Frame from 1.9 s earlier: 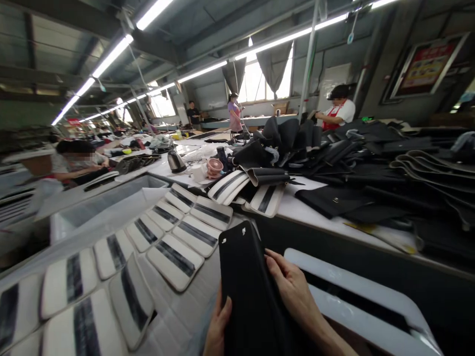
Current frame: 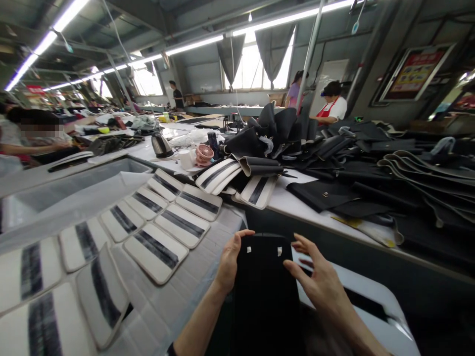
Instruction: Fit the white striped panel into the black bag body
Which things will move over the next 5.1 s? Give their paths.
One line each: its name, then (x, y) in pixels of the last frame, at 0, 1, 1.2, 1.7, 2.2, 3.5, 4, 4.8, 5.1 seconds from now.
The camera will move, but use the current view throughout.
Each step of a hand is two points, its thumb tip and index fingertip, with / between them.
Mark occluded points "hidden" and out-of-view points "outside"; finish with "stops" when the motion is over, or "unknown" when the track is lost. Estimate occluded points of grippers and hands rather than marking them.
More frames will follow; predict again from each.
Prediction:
black bag body with studded base: (266, 295) (261, 259) (255, 266) (247, 265) (255, 310) (266, 314) (259, 312) (262, 312) (265, 313)
white striped panel: hidden hidden hidden hidden (274, 267) (269, 294) hidden hidden hidden
left hand: (239, 234)/(255, 233) (265, 259)/(269, 236) (269, 266)/(274, 241) (263, 261)/(267, 238) (267, 268)/(273, 245) (271, 265)/(279, 240) (242, 227)/(265, 227) (257, 263)/(250, 240) (254, 259)/(253, 243)

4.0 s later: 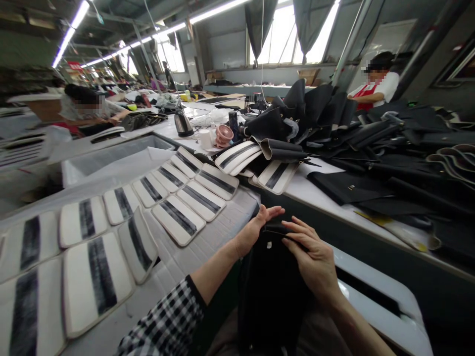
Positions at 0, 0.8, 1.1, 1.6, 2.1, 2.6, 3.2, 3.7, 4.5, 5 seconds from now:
black bag body with studded base: (271, 282) (273, 282) (276, 284) (280, 281) (282, 276) (283, 267) (281, 273) (269, 276) (252, 257) (286, 294)
left hand: (261, 205)/(284, 210) (273, 241)/(267, 220) (269, 237)/(269, 223) (262, 231)/(264, 230) (265, 230)/(266, 228) (265, 223)/(264, 232) (263, 228)/(264, 231) (256, 254)/(252, 247) (229, 241)/(230, 244) unknown
right hand: (285, 239)/(281, 238) (286, 232)/(282, 232) (286, 231)/(283, 232) (308, 254)/(305, 254) (302, 243)/(304, 253) (306, 233)/(306, 247) (303, 232)/(305, 248) (286, 260)/(288, 257) (320, 267)/(304, 262) outside

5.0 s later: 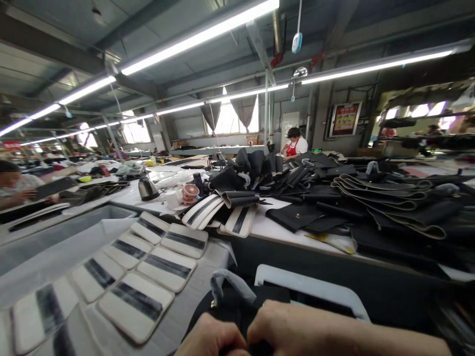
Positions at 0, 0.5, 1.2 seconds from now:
black bag body with studded base: (234, 311) (206, 344) (196, 318)
right hand: outside (270, 316)/(279, 330) (208, 292)/(215, 273)

